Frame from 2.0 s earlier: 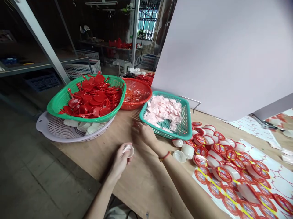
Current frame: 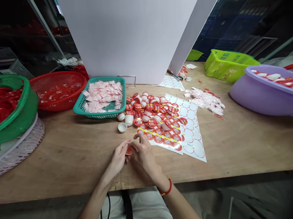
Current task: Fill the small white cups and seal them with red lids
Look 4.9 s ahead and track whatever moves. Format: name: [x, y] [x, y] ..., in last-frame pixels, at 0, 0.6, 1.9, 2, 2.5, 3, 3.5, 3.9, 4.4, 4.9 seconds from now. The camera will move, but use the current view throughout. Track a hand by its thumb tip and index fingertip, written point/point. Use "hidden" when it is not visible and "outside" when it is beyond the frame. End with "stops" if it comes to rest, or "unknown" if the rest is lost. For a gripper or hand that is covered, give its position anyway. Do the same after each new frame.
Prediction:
small white cup: [129, 150] [133, 146] [132, 152] [130, 152] [134, 147] [137, 155] [139, 161] [165, 141] [178, 121] [172, 122]
small white cup: [122, 128] [122, 128] [122, 128] [122, 128] [122, 128] [122, 128] [122, 128] [122, 128] [121, 130] [135, 140]
red labelled lid: hidden [187, 120] [132, 147] [130, 147] [137, 144] [138, 150] [142, 160] [169, 140] [183, 120] [177, 121]
left hand: [132, 143]/[132, 141] [138, 143]/[135, 141] [131, 153]/[132, 143] [130, 153]/[131, 144] [129, 149]/[132, 143] [137, 156]/[133, 148] [135, 153]/[140, 152] [132, 143]/[127, 133] [123, 130]/[123, 124] [140, 144]/[136, 133]
right hand: [132, 144]/[128, 146] [178, 122]/[176, 119] [135, 155]/[134, 147] [132, 157]/[133, 146] [134, 153]/[135, 146] [139, 162]/[136, 149] [138, 166]/[136, 154] [164, 140]/[160, 133] [175, 122]/[174, 116] [175, 121]/[176, 119]

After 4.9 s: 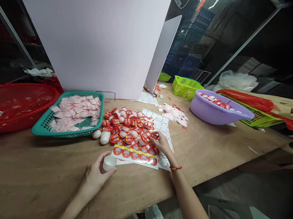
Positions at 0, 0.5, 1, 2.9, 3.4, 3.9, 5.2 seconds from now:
small white cup: [109, 162] [79, 179] [38, 181] hidden hidden outside [57, 193]
pale pink sachet: hidden hidden [78, 118] hidden hidden outside [58, 191]
handful of red sauce sachets: hidden hidden hidden hidden [9, 92] [51, 165] [60, 162]
left hand: [114, 166]/[111, 154] [85, 187]/[84, 169] [42, 182]/[48, 169] unknown
right hand: [150, 136]/[151, 134] [112, 125]/[112, 120] [76, 120]/[79, 117] unknown

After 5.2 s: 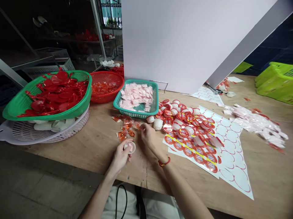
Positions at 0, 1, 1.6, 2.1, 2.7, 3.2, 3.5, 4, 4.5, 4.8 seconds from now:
small white cup: [130, 148] [155, 150] [169, 153] [167, 154] [163, 152] [158, 150] [159, 150] [161, 151] [168, 151] [168, 154]
red labelled lid: hidden hidden hidden hidden hidden hidden [175, 128] [165, 148] [172, 148] [170, 149]
pale pink sachet: [130, 147] hidden [168, 152] [167, 154] [163, 153] [158, 150] [160, 151] hidden hidden hidden
red sauce sachet: [139, 127] [155, 148] [168, 154] [167, 155] [162, 152] [157, 150] [159, 150] hidden hidden hidden
left hand: [133, 145]/[133, 141] [161, 148]/[157, 143] [176, 151]/[170, 148] [173, 151]/[169, 146] [168, 149]/[164, 144] [162, 148]/[159, 143] [164, 148]/[161, 143] [164, 149]/[163, 145] [169, 152]/[166, 142] [172, 157]/[167, 147]
right hand: [142, 130]/[140, 129] [163, 150]/[156, 147] [201, 128]/[194, 124] [195, 128]/[193, 126] [197, 123]/[198, 123] [179, 133]/[177, 131] [174, 129]/[171, 126] [169, 143]/[165, 141] [165, 158]/[166, 146] [169, 161]/[169, 148]

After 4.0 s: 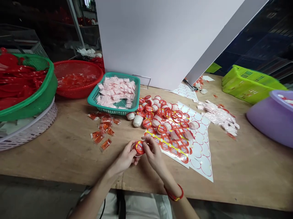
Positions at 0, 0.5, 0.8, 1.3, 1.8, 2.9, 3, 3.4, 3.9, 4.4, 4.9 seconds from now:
small white cup: [138, 150] [142, 151] [142, 154] [144, 160] [151, 162] [186, 145] [187, 145] [179, 143] stops
small white cup: [138, 120] [138, 120] [138, 120] [138, 120] [138, 120] [138, 117] [139, 117] [136, 136] [112, 153] [104, 156] [115, 155]
small white cup: [136, 124] [136, 124] [136, 124] [136, 124] [136, 124] [138, 121] [138, 121] [140, 134] [138, 134] [133, 125] [133, 125]
red labelled lid: [140, 147] [146, 148] [143, 149] [145, 155] [157, 162] [192, 144] [193, 145] [182, 143] stops
left hand: [141, 148]/[141, 143] [142, 153]/[143, 140] [144, 158]/[142, 146] [141, 161]/[141, 151] [148, 158]/[148, 147] [143, 125]/[141, 118] [143, 123]/[141, 116] [136, 139]/[139, 130] [108, 145]/[115, 145] [101, 148]/[106, 146] [114, 146]/[118, 146]
right hand: [145, 142]/[142, 139] [139, 158]/[142, 145] [143, 161]/[143, 147] [145, 166]/[145, 152] [158, 167]/[157, 159] [186, 139]/[187, 135] [185, 138]/[186, 133] [143, 135]/[143, 128] [136, 133]/[136, 127] [157, 118]/[155, 115] [168, 110]/[167, 106]

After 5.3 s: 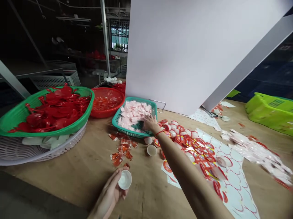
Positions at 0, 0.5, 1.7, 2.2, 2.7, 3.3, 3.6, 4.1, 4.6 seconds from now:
small white cup: [125, 179] [113, 155] [114, 160] [105, 167] [124, 170] [148, 174] [171, 179] [178, 186] [179, 189]
red labelled lid: hidden hidden hidden hidden hidden hidden [197, 151] [174, 183] [175, 183]
pale pink sachet: hidden [140, 122] [119, 161] [109, 167] hidden hidden hidden hidden hidden
red sauce sachet: [126, 167] [126, 167] [126, 167] [125, 169] [124, 171] [142, 175] [161, 178] hidden hidden
left hand: [122, 170]/[128, 170] [115, 150]/[121, 149] [120, 154]/[124, 153] [112, 159]/[114, 159] unknown
right hand: [144, 128]/[143, 120] [143, 123]/[140, 119] [123, 156]/[122, 155] [125, 168]/[127, 167] [133, 166]/[128, 167] [193, 156]/[186, 151] [197, 158]/[194, 153] [177, 192]/[172, 182] [173, 193]/[172, 179]

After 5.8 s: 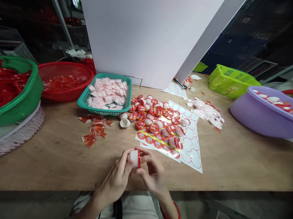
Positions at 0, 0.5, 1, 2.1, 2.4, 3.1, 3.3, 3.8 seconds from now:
small white cup: [134, 159] [133, 155] [138, 169] [132, 159] [130, 158] [128, 158] [127, 160] [131, 154]
red labelled lid: [139, 159] [133, 160] [138, 176] [137, 158] [135, 157] [130, 153] [131, 158] [137, 153]
left hand: [132, 158]/[136, 151] [132, 160]/[134, 145] [131, 172]/[140, 158] [134, 163]/[135, 152] [132, 159]/[135, 154] [126, 151]/[131, 156] [127, 152]/[129, 162] [129, 146]/[137, 156]
right hand: [137, 169]/[139, 165] [139, 168]/[147, 153] [143, 181]/[140, 163] [137, 165]/[133, 150] [135, 162]/[132, 150] [129, 164]/[127, 152] [129, 170]/[128, 157] [135, 162]/[136, 148]

